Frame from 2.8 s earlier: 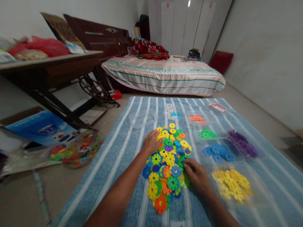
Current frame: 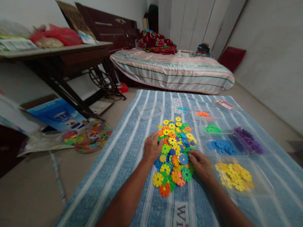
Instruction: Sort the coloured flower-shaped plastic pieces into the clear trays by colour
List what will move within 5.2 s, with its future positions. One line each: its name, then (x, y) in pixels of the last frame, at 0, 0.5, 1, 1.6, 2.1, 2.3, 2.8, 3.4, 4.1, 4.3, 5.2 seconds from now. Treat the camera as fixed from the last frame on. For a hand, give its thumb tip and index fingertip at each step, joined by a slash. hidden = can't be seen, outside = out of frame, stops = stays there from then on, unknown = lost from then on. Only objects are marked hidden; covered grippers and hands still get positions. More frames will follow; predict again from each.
yellow flower piece: (158, 179) (158, 179) (157, 180) (193, 161) (224, 144) (224, 144) (224, 144) (224, 144) (223, 138) (222, 137) hidden
blue flower piece: (183, 159) (183, 159) (183, 159) (183, 159) (183, 159) (183, 159) (181, 158) (194, 153) hidden hidden hidden
right hand: (190, 155)/(188, 155) (191, 155)/(189, 156) (154, 185)/(157, 175) (189, 155)/(187, 156) (185, 161)/(185, 155) (184, 162)/(183, 157) (185, 161)/(183, 160) (198, 156)/(195, 156) (222, 140)/(225, 143) (221, 140)/(224, 143) (233, 161)/(233, 164)

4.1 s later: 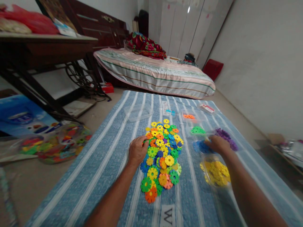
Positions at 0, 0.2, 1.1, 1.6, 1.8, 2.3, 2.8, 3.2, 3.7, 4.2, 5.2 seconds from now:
orange flower piece: (163, 163) (163, 163) (163, 163) (163, 163) (163, 163) (163, 163) (163, 163) (163, 163) (161, 164) (186, 118) (195, 115)
right hand: (206, 142)/(209, 144) (206, 142)/(208, 144) (215, 160)/(216, 163) (165, 169)/(164, 164) (165, 166)/(164, 165) (182, 163)/(177, 164) (198, 168)/(196, 166) (161, 168)/(162, 164) (165, 165)/(161, 166) (186, 120)/(186, 125) (171, 163)/(169, 161)

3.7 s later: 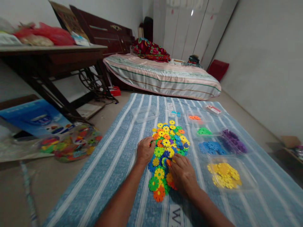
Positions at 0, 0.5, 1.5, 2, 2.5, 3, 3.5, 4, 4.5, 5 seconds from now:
green flower piece: (182, 178) (182, 178) (182, 178) (182, 178) (182, 178) (182, 178) (184, 179) (185, 175) (207, 128) hidden
yellow flower piece: (177, 160) (177, 160) (177, 159) (176, 161) (192, 159) hidden hidden hidden hidden hidden
orange flower piece: (169, 163) (193, 118) (201, 116) stops
right hand: (172, 165)/(168, 165) (192, 120)/(193, 125) (177, 163)/(176, 161) (178, 163)/(176, 164) (196, 159)/(194, 161) (221, 165)/(222, 167) (184, 185)/(182, 176) (187, 176)/(188, 182) (205, 135)/(205, 134) (176, 186)/(176, 176)

